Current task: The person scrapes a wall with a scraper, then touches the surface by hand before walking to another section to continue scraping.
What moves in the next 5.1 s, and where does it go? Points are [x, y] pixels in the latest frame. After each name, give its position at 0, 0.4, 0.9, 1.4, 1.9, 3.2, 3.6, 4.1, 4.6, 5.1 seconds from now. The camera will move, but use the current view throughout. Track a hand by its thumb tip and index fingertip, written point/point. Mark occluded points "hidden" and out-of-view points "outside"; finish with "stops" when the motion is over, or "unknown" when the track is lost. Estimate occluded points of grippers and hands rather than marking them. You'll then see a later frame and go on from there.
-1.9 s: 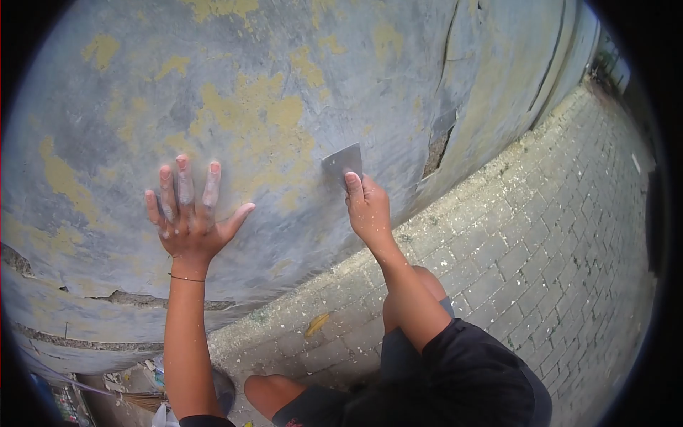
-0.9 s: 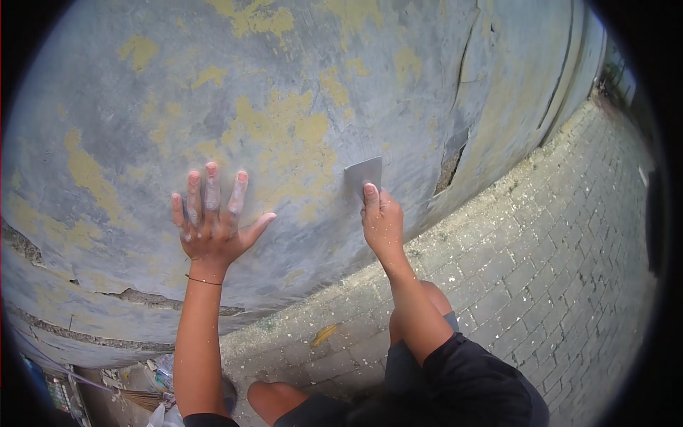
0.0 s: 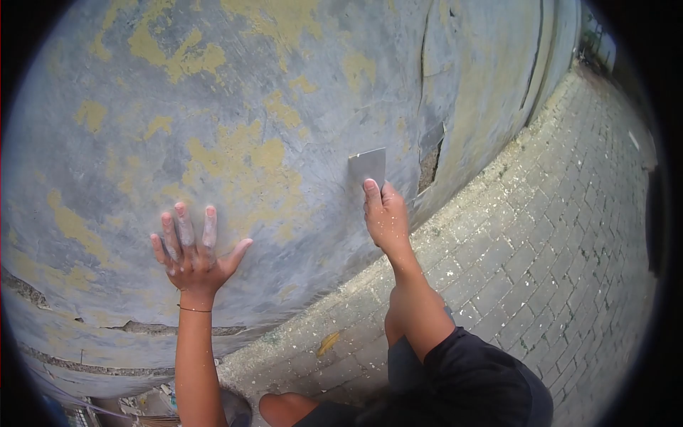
metal scraper with wooden handle: [369, 177] [370, 180] [372, 179] [374, 177] [392, 230] [355, 160] [345, 156] [342, 155] [348, 158] [342, 147]
right hand: [367, 179]/[365, 199] [369, 181]/[366, 203] [370, 180]/[367, 205] [372, 175]/[369, 198] [383, 233]/[386, 235] [357, 180]/[369, 134] [350, 174]/[357, 125] [347, 173]/[357, 125] [352, 174]/[363, 125] [348, 167]/[360, 115]

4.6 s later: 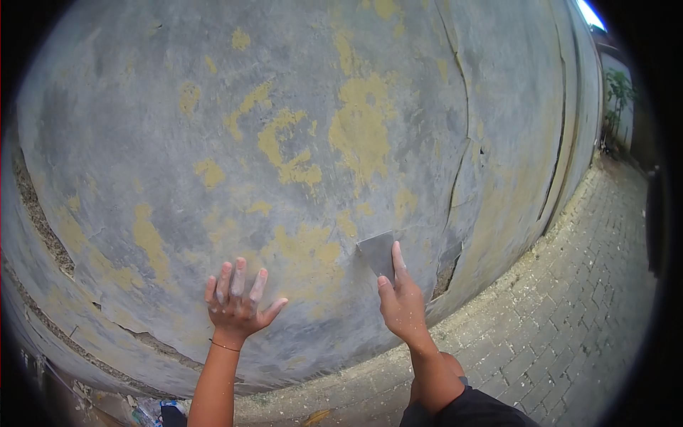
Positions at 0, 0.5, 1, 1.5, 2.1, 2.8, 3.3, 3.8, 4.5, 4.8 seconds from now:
metal scraper with wooden handle: [383, 266] [381, 257] [379, 252] [383, 262] [379, 258] [379, 263] [375, 255] [371, 238] [378, 250] [381, 259]
right hand: [383, 278]/[399, 242] [382, 273]/[398, 236] [380, 267]/[397, 229] [380, 274]/[399, 236] [378, 273]/[396, 233] [381, 276]/[398, 238] [377, 267]/[395, 229] [377, 259]/[393, 218] [379, 262]/[397, 225] [383, 270]/[400, 232]

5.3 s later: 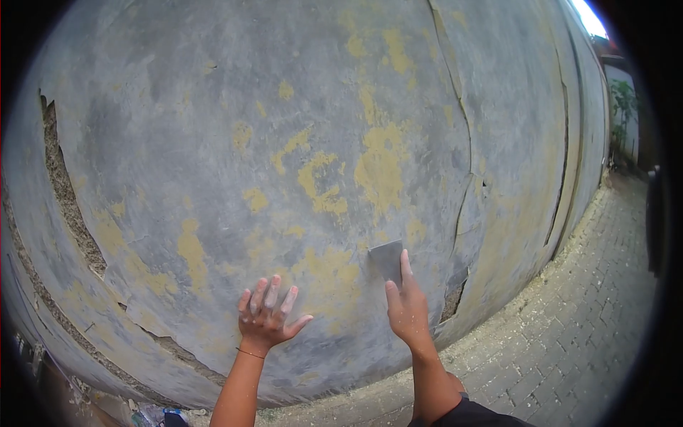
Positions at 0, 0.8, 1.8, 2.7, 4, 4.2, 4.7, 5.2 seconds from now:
metal scraper with wooden handle: [391, 271] [388, 277] [378, 262] [402, 261] [405, 271] [401, 252] [400, 257] [400, 273]
right hand: [390, 282]/[407, 249] [388, 285]/[405, 253] [379, 278]/[393, 245] [401, 273]/[416, 244] [405, 278]/[422, 247] [402, 268]/[420, 234] [402, 270]/[422, 238] [400, 283]/[417, 250]

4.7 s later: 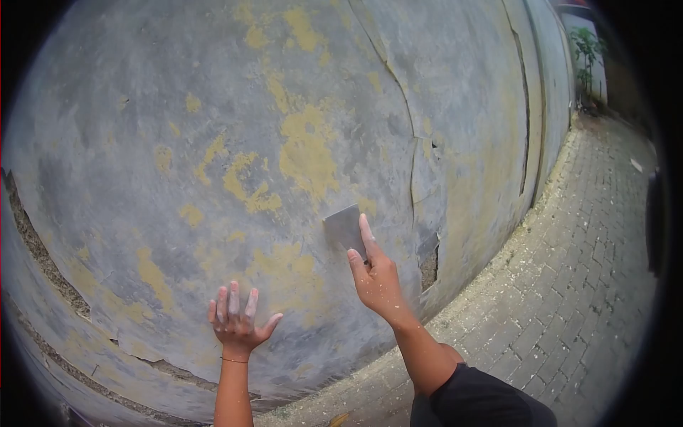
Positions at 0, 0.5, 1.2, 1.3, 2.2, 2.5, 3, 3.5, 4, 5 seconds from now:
metal scraper with wooden handle: [350, 240] [355, 256] [336, 256] [345, 280] [385, 305] [358, 309] [356, 331] [355, 329] [350, 321] [350, 314]
left hand: [278, 314]/[253, 292] [279, 315]/[256, 291] [279, 314]/[256, 291] [279, 315]/[256, 291] [288, 322]/[267, 303] [295, 331]/[275, 314] [300, 336]/[278, 318] [301, 337]/[279, 320] [301, 348]/[274, 333] [305, 368]/[269, 359]
right hand: [356, 253]/[371, 216] [356, 266]/[369, 229] [335, 271]/[352, 235] [345, 291]/[360, 257] [384, 308]/[392, 296] [355, 317]/[358, 316] [352, 336]/[356, 337] [350, 333]/[354, 336] [345, 326]/[347, 327] [346, 318]/[347, 328]

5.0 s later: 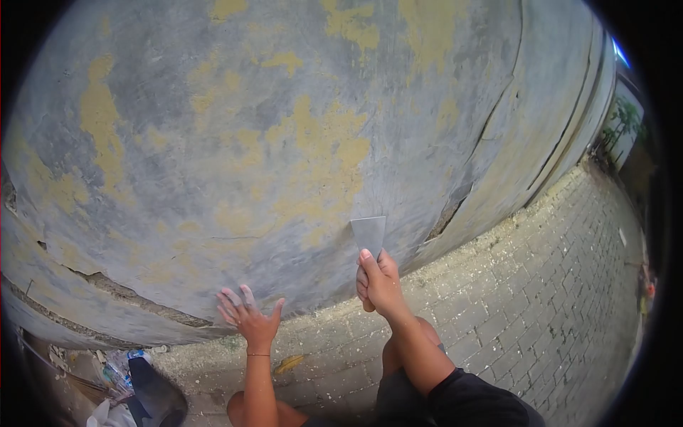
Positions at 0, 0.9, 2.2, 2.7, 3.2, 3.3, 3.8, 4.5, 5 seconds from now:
metal scraper with wooden handle: [369, 244] [343, 334] hidden hidden hidden hidden hidden hidden hidden
left hand: [279, 300]/[239, 284] [295, 339]/[301, 329] unknown
right hand: [364, 249]/[359, 261] [340, 343]/[346, 346] unknown

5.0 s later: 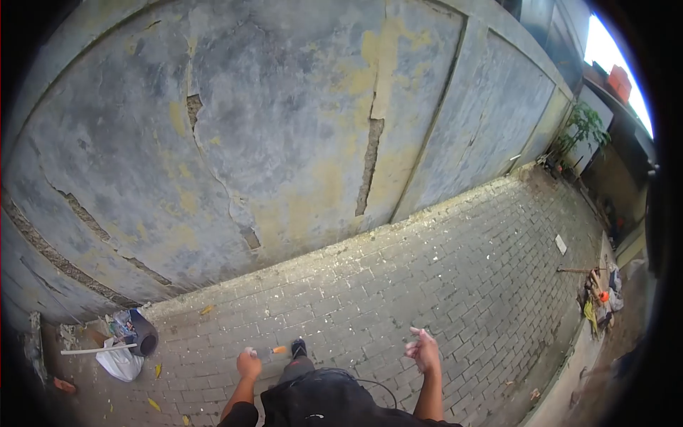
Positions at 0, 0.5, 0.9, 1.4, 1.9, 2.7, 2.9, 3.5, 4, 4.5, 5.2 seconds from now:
metal scraper with wooden handle: [268, 351] [331, 291] [381, 236] [468, 191] [460, 173] [448, 148] [437, 135] [419, 130] [414, 130] [416, 127] [415, 121]

